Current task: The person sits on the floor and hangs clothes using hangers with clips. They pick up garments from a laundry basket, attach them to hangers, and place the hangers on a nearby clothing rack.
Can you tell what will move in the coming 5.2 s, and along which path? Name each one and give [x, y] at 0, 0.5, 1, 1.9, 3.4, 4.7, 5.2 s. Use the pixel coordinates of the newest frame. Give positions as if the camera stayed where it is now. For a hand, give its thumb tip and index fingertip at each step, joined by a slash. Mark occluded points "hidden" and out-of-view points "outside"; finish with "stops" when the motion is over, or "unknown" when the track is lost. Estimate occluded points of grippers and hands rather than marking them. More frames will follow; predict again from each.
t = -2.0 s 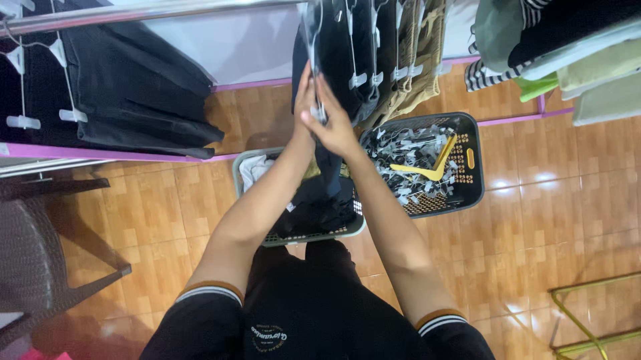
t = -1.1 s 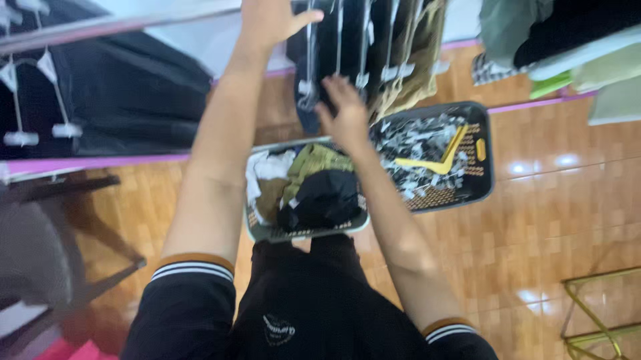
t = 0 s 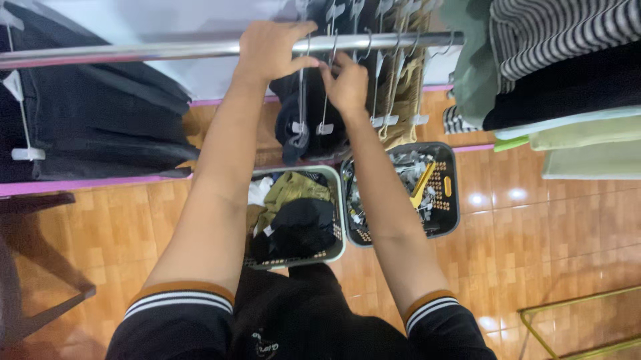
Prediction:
dark gray shorts on clip hanger: [367, 100] [367, 100] [354, 113] [345, 119] stops
left hand: [316, 65]/[311, 24] [316, 71]/[314, 22] [312, 73]/[304, 24] [312, 75]/[305, 24] [309, 72]/[284, 45] unknown
right hand: [327, 59]/[331, 53] [338, 60]/[342, 57] [363, 51]/[364, 51] [326, 60]/[330, 24] [290, 130]/[289, 101] [319, 249]/[319, 228] [272, 292]/[271, 275]

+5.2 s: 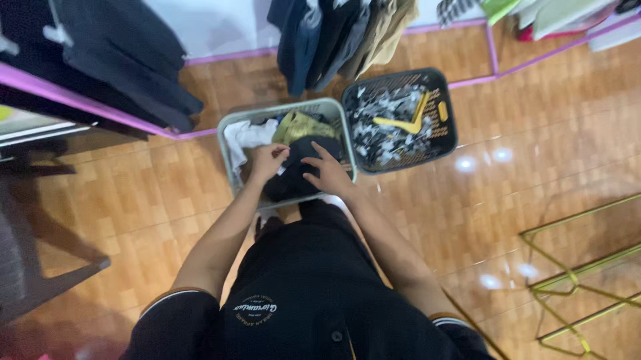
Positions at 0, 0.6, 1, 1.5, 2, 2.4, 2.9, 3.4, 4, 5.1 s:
black garment with white tag: [301, 168] [301, 168] [301, 168] [301, 168] [301, 168] [301, 168] [301, 168] [309, 164] [320, 171] [316, 167]
left hand: [291, 147]/[291, 144] [308, 189]/[306, 184] [356, 191]/[351, 187] [351, 213]/[346, 212] [323, 192]/[321, 193] [327, 187]/[324, 192] [306, 176]/[303, 173] [287, 159]/[283, 149] [312, 164]/[307, 156] [294, 159]/[294, 158]
right hand: [307, 177]/[304, 161] [303, 186]/[299, 179] [359, 179]/[353, 176] [357, 195]/[351, 191] [347, 191]/[344, 187] [337, 184]/[339, 181] [335, 182]/[322, 164] [349, 159]/[341, 151] [312, 152]/[306, 147] [324, 156]/[321, 144]

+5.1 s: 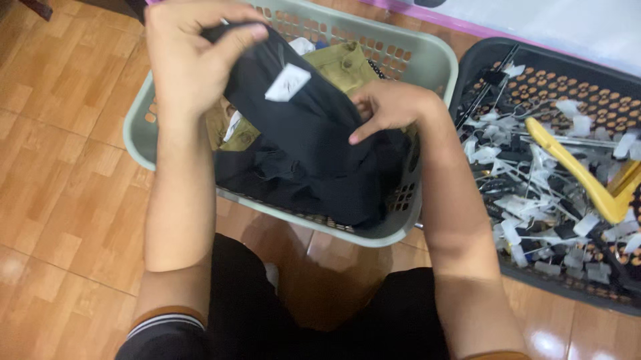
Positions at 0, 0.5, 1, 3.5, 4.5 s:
black garment with white tag: [316, 130] [295, 99] [326, 129] [365, 102] [278, 75]
right hand: [355, 139]/[364, 115] [369, 50]/[381, 44] [382, 62]/[390, 62] [409, 54]/[420, 35] [374, 85]/[361, 53]

